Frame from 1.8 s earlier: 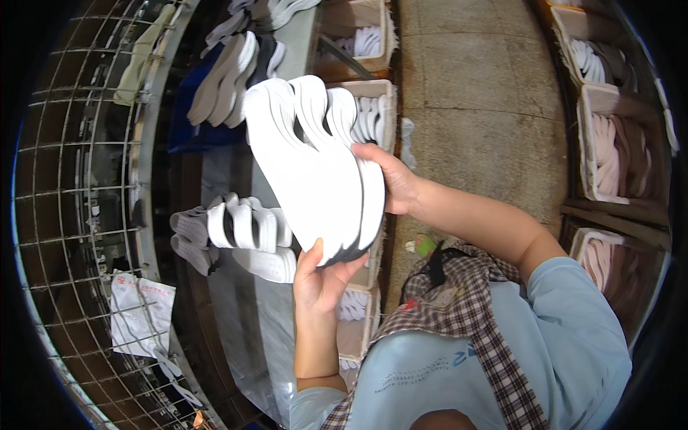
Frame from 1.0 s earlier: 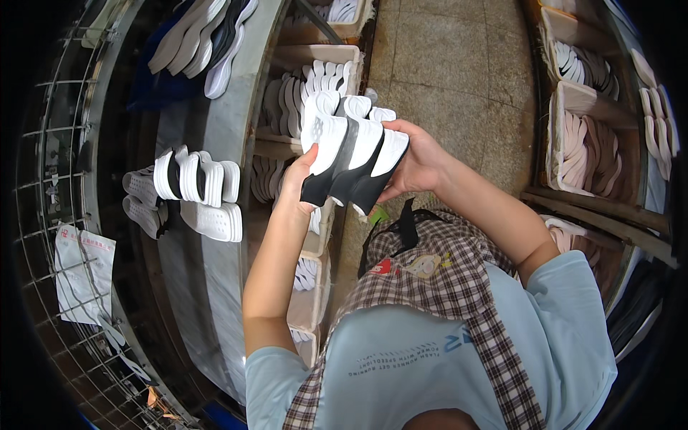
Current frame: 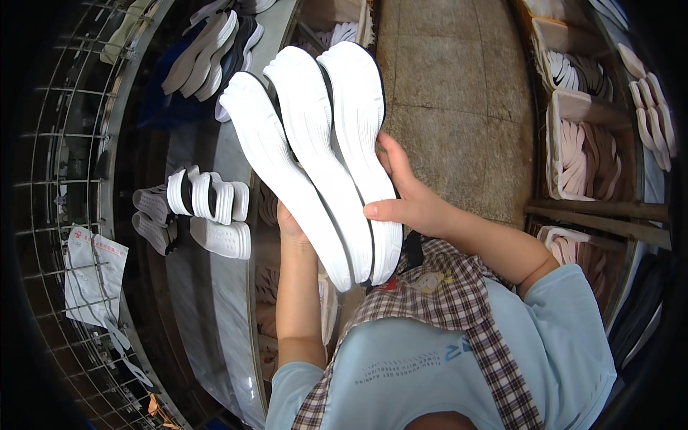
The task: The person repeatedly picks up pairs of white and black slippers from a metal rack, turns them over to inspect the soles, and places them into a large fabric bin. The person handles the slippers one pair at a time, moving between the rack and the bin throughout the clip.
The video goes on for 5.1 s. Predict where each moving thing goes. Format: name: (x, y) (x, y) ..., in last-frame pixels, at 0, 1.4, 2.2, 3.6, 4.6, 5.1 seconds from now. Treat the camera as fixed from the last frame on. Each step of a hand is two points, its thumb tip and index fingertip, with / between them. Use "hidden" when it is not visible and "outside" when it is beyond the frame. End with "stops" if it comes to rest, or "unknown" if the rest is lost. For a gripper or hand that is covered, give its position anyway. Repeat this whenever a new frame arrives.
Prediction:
stack of white and black soles: (320, 167) (312, 162) (322, 189) (307, 187) (316, 177) (306, 180)
left hand: (292, 182)/(314, 160) (276, 175)/(297, 142) (271, 186)/(289, 148) (272, 205)/(311, 156) (275, 176)/(296, 145) (268, 183)/(289, 147)
right hand: (364, 209)/(373, 133) (356, 222)/(354, 156) (363, 169)/(351, 119) (362, 185)/(341, 135) (392, 139)/(364, 147) (418, 127)/(374, 141)

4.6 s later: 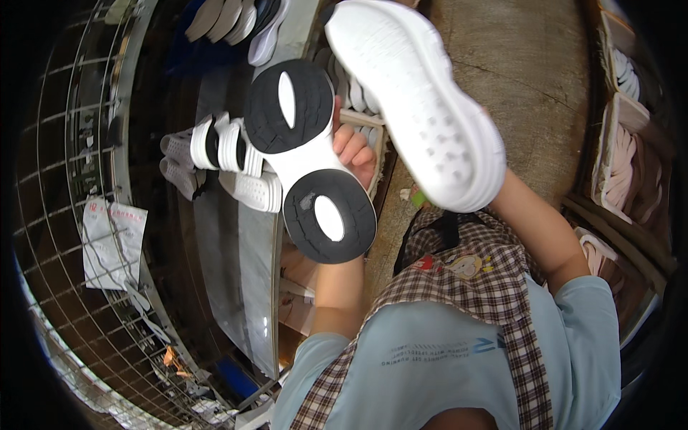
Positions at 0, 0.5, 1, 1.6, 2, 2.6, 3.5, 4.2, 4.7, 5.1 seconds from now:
stack of white and black soles: (360, 140) (349, 143) (372, 147) (387, 152) (393, 153) (429, 175) (430, 222) (295, 183) (328, 150) (347, 150)
stack of white and black soles: (224, 144) (224, 144) (224, 144) (233, 145) (230, 146) (378, 173) (411, 246) (277, 175) (316, 147) (332, 145)
left hand: (313, 134)/(339, 102) (304, 143)/(332, 104) (337, 140)/(341, 119) (193, 155)/(214, 147) (204, 141)/(218, 134) (355, 178)/(346, 165) (368, 257)/(376, 234) (283, 208)/(274, 215) (314, 172)/(293, 171) (333, 175)/(316, 170)
right hand: (452, 109)/(418, 111) (484, 102)/(430, 107) (425, 147)/(404, 111) (404, 138)/(392, 135) (408, 141)/(402, 130) (412, 141)/(404, 134) (408, 213)/(417, 227) (337, 142)/(337, 130) (345, 165)/(338, 162) (360, 174)/(360, 166)

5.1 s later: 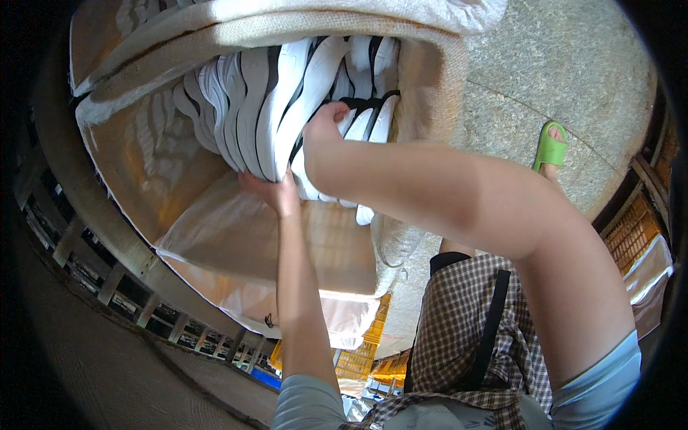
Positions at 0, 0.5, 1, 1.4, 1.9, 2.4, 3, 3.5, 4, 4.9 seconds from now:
stack of white and black soles: (296, 107) (287, 109) (271, 157) (271, 157) (271, 157) (271, 157) hidden hidden hidden hidden
stack of white and black soles: (253, 113) (250, 105) (195, 164) hidden hidden hidden hidden hidden hidden hidden
left hand: (285, 162)/(246, 167) (272, 140)/(243, 136) (459, 309)/(424, 271) outside (61, 277)/(66, 259) (111, 424)/(99, 408) unknown
right hand: (349, 166)/(339, 139) (394, 298)/(392, 291) (536, 342)/(531, 333) (564, 367)/(566, 353) (526, 391)/(532, 379) unknown

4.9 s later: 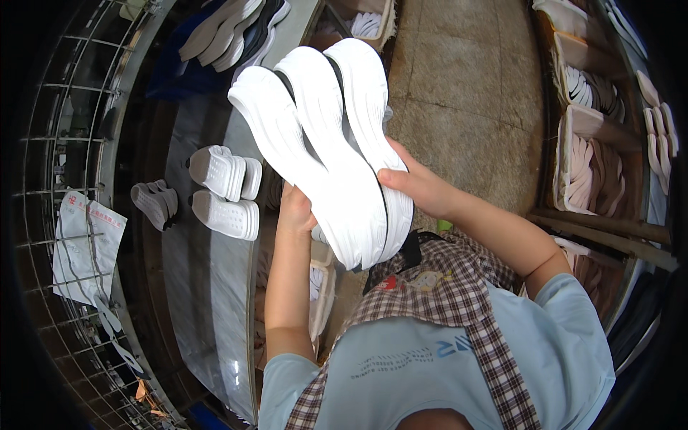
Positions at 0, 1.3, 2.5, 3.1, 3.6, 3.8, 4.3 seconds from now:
stack of white and black soles: (328, 156) (310, 151) (322, 186) (313, 190) (301, 190) (307, 191) (236, 258)
left hand: (310, 172)/(320, 152) (309, 176)/(302, 160) (264, 211)/(323, 169) (268, 183)/(290, 150) (250, 197)/(274, 160) (262, 196)/(280, 167) (205, 258)/(213, 236)
right hand: (375, 172)/(369, 142) (385, 190)/(371, 138) (437, 130)/(388, 126) (412, 153)/(366, 156) (414, 152)/(362, 150) (389, 176)/(355, 155) (256, 222)/(248, 239)

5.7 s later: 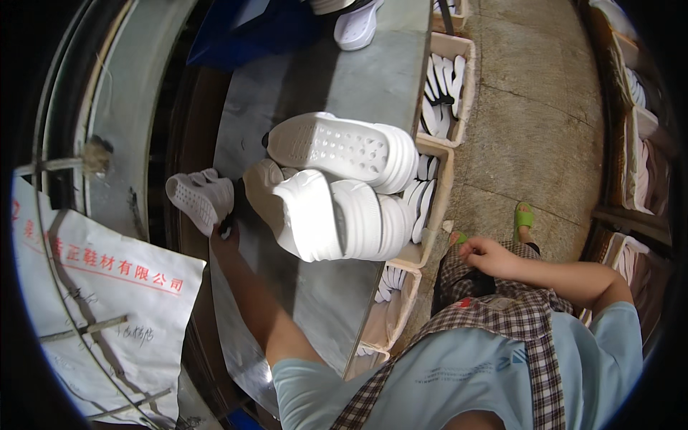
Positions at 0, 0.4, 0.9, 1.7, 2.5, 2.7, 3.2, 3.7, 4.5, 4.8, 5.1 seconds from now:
stack of white and black soles: (201, 200) (289, 330) (501, 247) (589, 192) (593, 177) (599, 175) (639, 186) (592, 164) (597, 172) (604, 168) (608, 172)
left hand: (216, 224)/(219, 219) (335, 375)/(329, 358) (476, 341)/(429, 314) (532, 179)/(540, 174) (513, 180)/(504, 152) (515, 186)/(510, 154) unknown
right hand: (466, 259)/(462, 257) (443, 315)/(431, 303) (534, 287)/(498, 218) (596, 147)/(565, 170) (642, 203)/(586, 148) (644, 211)/(589, 152) (625, 220)/(587, 156) (616, 230)/(587, 159) (619, 162)/(589, 147) (618, 185)/(591, 154) (617, 195)/(595, 160)

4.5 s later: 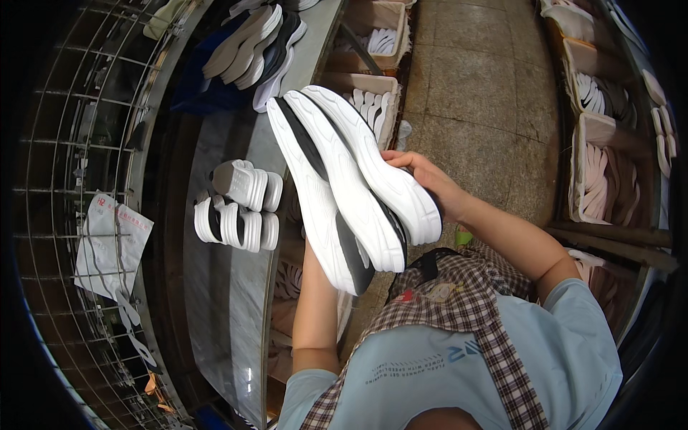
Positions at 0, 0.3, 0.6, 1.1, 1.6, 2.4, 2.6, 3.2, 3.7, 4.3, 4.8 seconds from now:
stack of white and black soles: (226, 224) (226, 224) (226, 224) (226, 224) (226, 224) (226, 224) (226, 224) (226, 224) (226, 224) (226, 224) (207, 274)
stack of white and black soles: (353, 188) (350, 186) (350, 189) (347, 189) (361, 191) (360, 195) (357, 195) (374, 193) (380, 195) (392, 200) (412, 203)
left hand: (329, 182)/(352, 169) (337, 186)/(360, 173) (336, 186)/(360, 173) (302, 213)/(350, 176) (324, 185)/(347, 166) (315, 198)/(330, 188) (309, 202)/(327, 190) (346, 178)/(358, 166) (360, 186)/(342, 168) (194, 234)/(216, 234) (203, 276)/(209, 264)
right hand: (411, 174)/(386, 167) (411, 195)/(391, 172) (413, 205)/(392, 177) (465, 139)/(409, 130) (423, 194)/(393, 158) (443, 174)/(399, 159) (440, 171)/(397, 158) (410, 180)/(384, 170) (397, 171)/(380, 178) (392, 201)/(384, 191) (418, 200)/(408, 193)

